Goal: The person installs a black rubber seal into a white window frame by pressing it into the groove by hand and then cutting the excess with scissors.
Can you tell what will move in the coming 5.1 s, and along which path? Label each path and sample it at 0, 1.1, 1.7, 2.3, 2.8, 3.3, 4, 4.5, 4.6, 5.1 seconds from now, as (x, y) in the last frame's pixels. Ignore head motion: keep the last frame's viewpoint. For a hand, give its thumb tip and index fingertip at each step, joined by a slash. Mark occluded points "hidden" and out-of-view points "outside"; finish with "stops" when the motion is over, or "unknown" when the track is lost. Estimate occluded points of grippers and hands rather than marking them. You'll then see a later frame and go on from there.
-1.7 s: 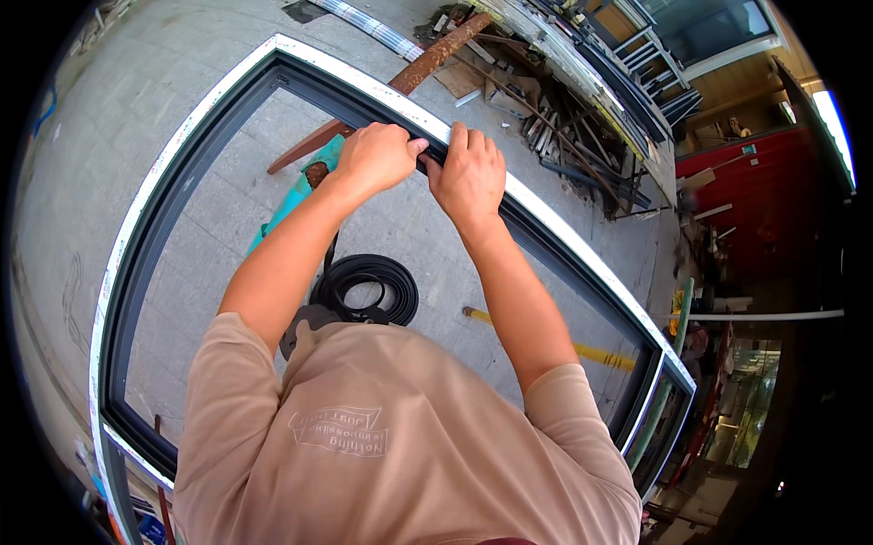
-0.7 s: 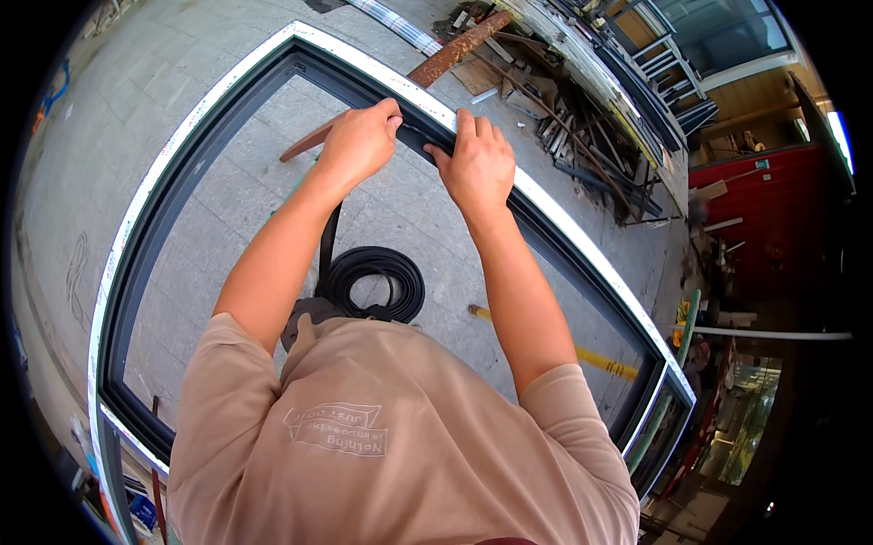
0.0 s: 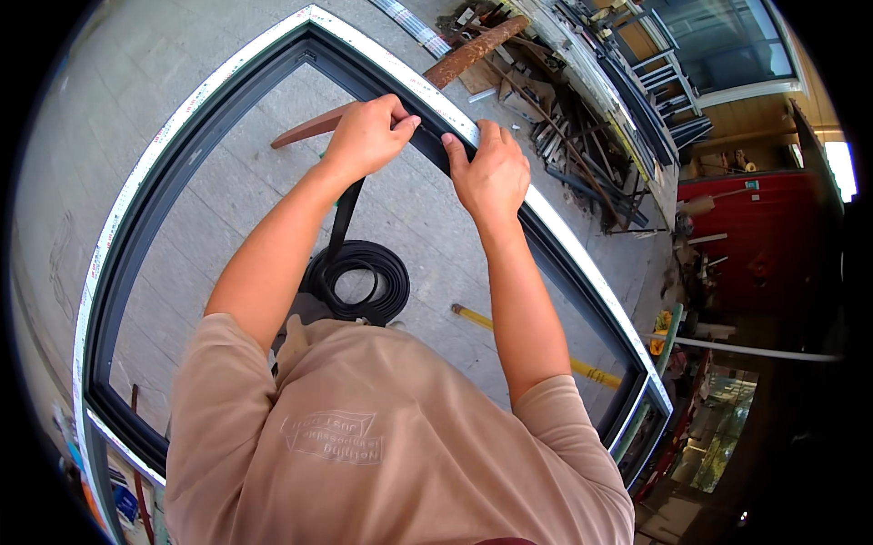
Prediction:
black rubber seal strip: (346, 207) (347, 208) (351, 206) (333, 196) (329, 189) (323, 187) (351, 207) (348, 211) (347, 206) (343, 230)
left hand: (417, 121)/(398, 124) (414, 119)/(398, 123) (395, 107)/(381, 116) (387, 103)/(375, 112) (386, 100)/(370, 109) (380, 93)/(365, 103) (397, 112)/(384, 120) (405, 117)/(392, 124) (406, 118)/(393, 124) (405, 135)/(397, 120)
right hand: (448, 141)/(482, 133) (445, 159)/(479, 124) (489, 204)/(526, 178) (556, 273)/(589, 252) (612, 342)/(636, 328) (529, 246)/(563, 220) (497, 210)/(530, 178) (443, 163)/(477, 119) (431, 150)/(461, 104) (424, 137)/(445, 89)

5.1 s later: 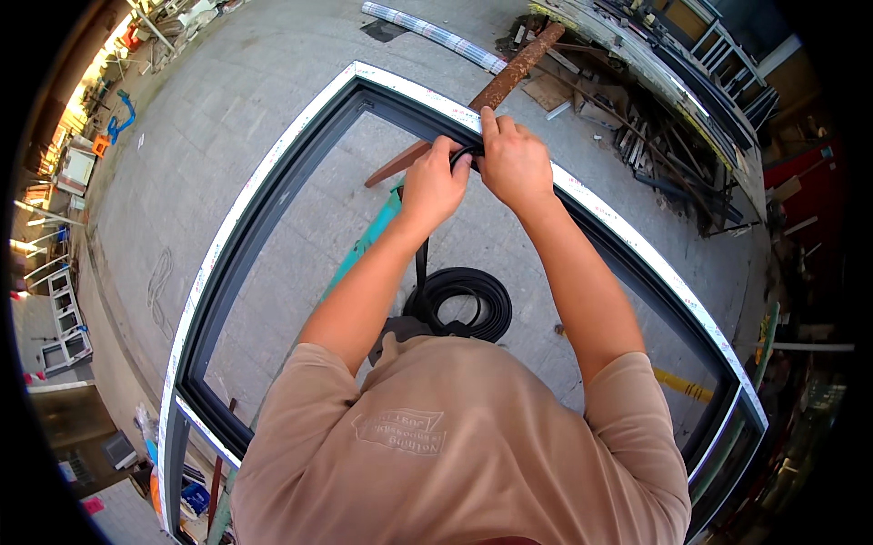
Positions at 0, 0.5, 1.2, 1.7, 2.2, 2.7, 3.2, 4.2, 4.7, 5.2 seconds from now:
black rubber seal strip: (423, 252) (446, 231) (379, 244) (391, 232) (399, 244) (404, 234) (406, 233) (434, 233) (415, 225) (420, 209)
left hand: (465, 161)/(457, 149) (453, 254)/(436, 223) (398, 144)/(400, 139) (397, 140)/(403, 134) (400, 154)/(404, 149) (405, 143)/(409, 143) (406, 142)/(410, 145) (418, 140)/(420, 138) (407, 133)/(409, 130) (408, 114)/(409, 116)
right hand: (485, 160)/(492, 112) (492, 145)/(489, 112) (478, 158)/(491, 111) (472, 156)/(495, 112) (474, 154)/(495, 117) (458, 147)/(478, 110) (459, 143)/(479, 107) (453, 123)/(468, 90) (444, 137)/(470, 109) (444, 140)/(471, 110)

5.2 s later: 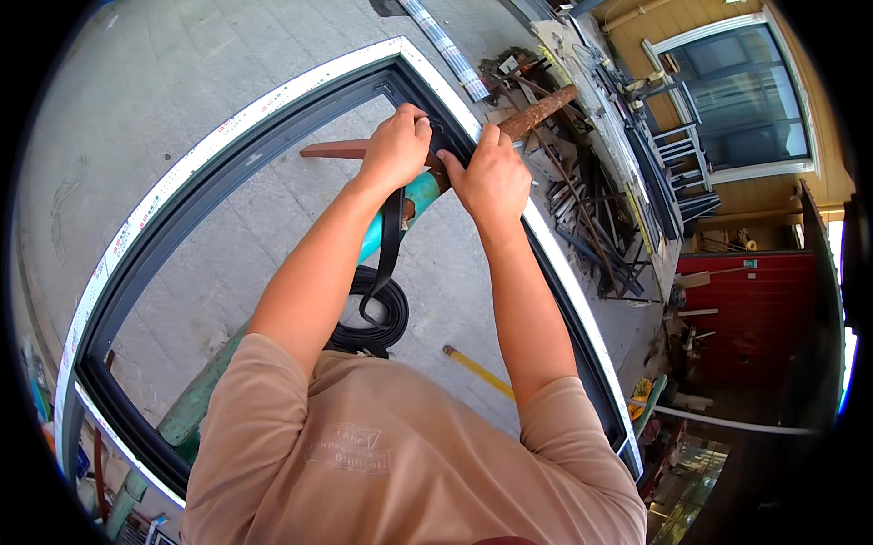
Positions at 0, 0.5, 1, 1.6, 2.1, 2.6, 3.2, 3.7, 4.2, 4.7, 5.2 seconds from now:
black rubber seal strip: (393, 221) (395, 221) (399, 223) (384, 247) (351, 242) (370, 208) (388, 206) stops
left hand: (425, 119)/(419, 118) (427, 118)/(419, 118) (429, 115)/(418, 114) (409, 185)/(388, 138) (381, 148)/(375, 128) (386, 101)/(384, 93) (392, 94)/(389, 89) stops
right hand: (446, 161)/(488, 144) (445, 143)/(475, 116) (438, 130)/(465, 111) (427, 125)/(453, 105) (424, 126)/(452, 106) (426, 128)/(461, 110) (426, 123)/(461, 106) (420, 114)/(457, 98) (421, 103)/(456, 98) (430, 126)/(454, 84) (421, 117)/(450, 81)

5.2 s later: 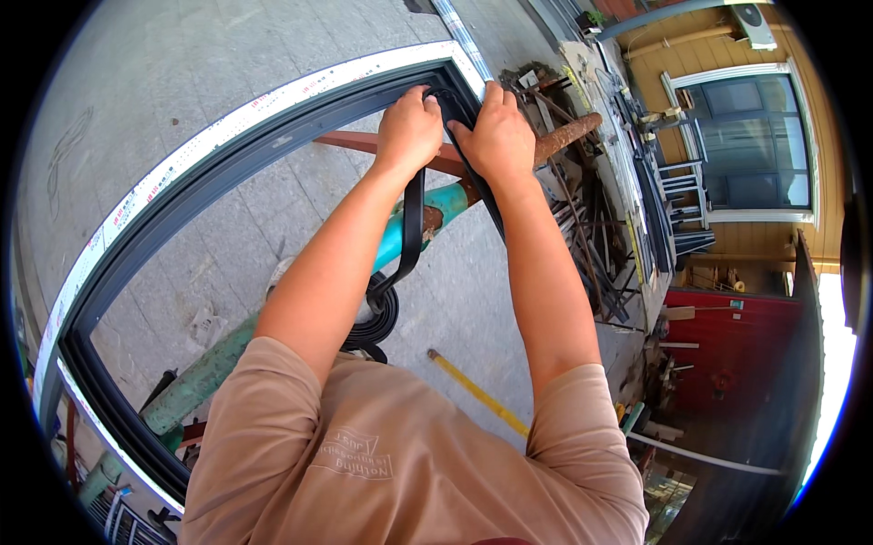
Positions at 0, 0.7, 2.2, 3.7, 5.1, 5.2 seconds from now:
black rubber seal strip: (413, 204) (414, 202) (398, 213) (402, 211) (342, 203) (347, 195)
left hand: (435, 96)/(426, 89) (433, 96)/(423, 98) (413, 122)/(400, 94) (416, 122)/(408, 97) (403, 86)/(399, 68) (410, 90)/(407, 72)
right hand: (457, 125)/(492, 94) (442, 106)/(482, 87) (441, 91)/(482, 88) (442, 91)/(479, 78) (548, 436)/(559, 437) (549, 468)/(558, 471)

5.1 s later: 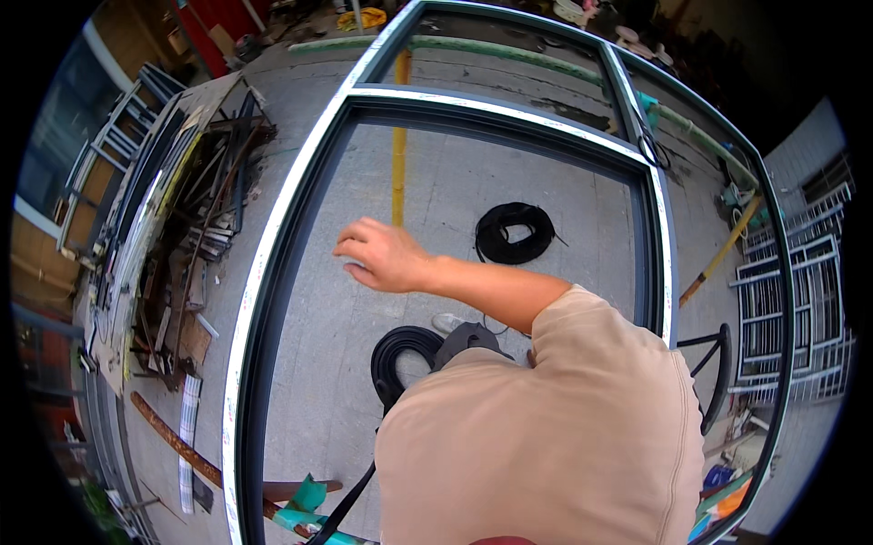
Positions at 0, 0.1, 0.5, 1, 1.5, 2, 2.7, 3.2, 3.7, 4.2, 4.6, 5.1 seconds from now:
black rubber seal strip: (348, 501) (341, 504) (340, 506) (340, 511) (343, 515) (325, 522) (329, 515) (333, 512) (331, 512) (322, 525) (361, 529) (368, 530)
large black scissors: (649, 143) (649, 143) (644, 122) (650, 143) (641, 103) (302, 227) (183, 390) (175, 375) (180, 382) (185, 389) (249, 467) (339, 513)
left hand: (271, 543)/outside (268, 540)/(263, 543) outside outside outside outside outside outside outside outside outside/(317, 544) (315, 539)/(319, 538)
right hand: (349, 269)/(340, 255) (390, 214)/(385, 197) (637, 118)/(654, 118) (660, 152)/(663, 153) (636, 97)/(641, 97) (354, 179)/(338, 166) (215, 347)/(204, 335) (214, 343)/(206, 330) (217, 349)/(208, 337) (217, 350)/(207, 337) (288, 455)/(273, 445) (354, 518)/(359, 486)

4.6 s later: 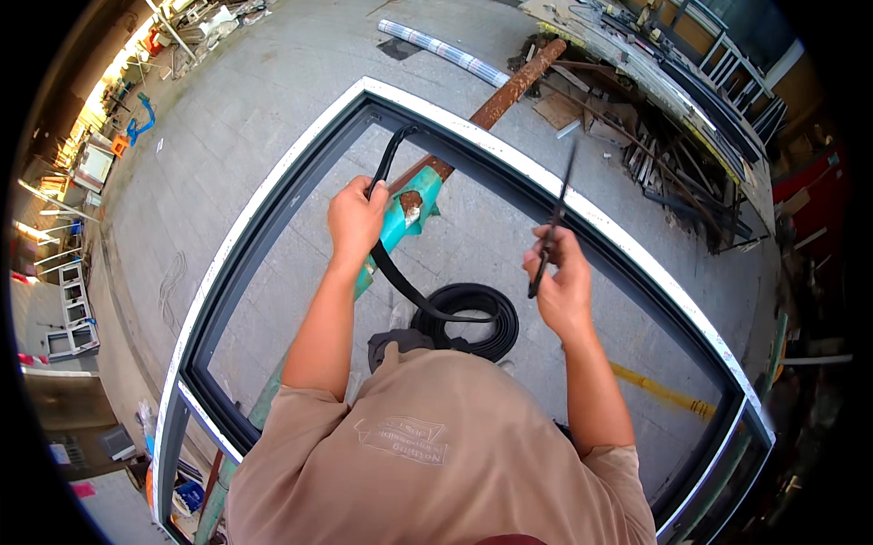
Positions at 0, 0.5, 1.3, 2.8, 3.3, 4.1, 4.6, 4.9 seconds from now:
black rubber seal strip: (382, 259) (387, 277) (389, 281) (359, 246) stops
large black scissors: (554, 222) (433, 268) (428, 272) (463, 222) (450, 179) stops
left hand: (379, 183)/(373, 193) (392, 206)/(388, 208) (394, 206)/(391, 203) (379, 202)/(391, 173) stops
right hand: (527, 253)/(540, 238) (418, 280)/(444, 292) (411, 287)/(439, 294) (453, 235)/(496, 250) (442, 184)/(496, 193) (452, 176)/(498, 188) (443, 186)/(496, 190) (443, 186)/(497, 191)

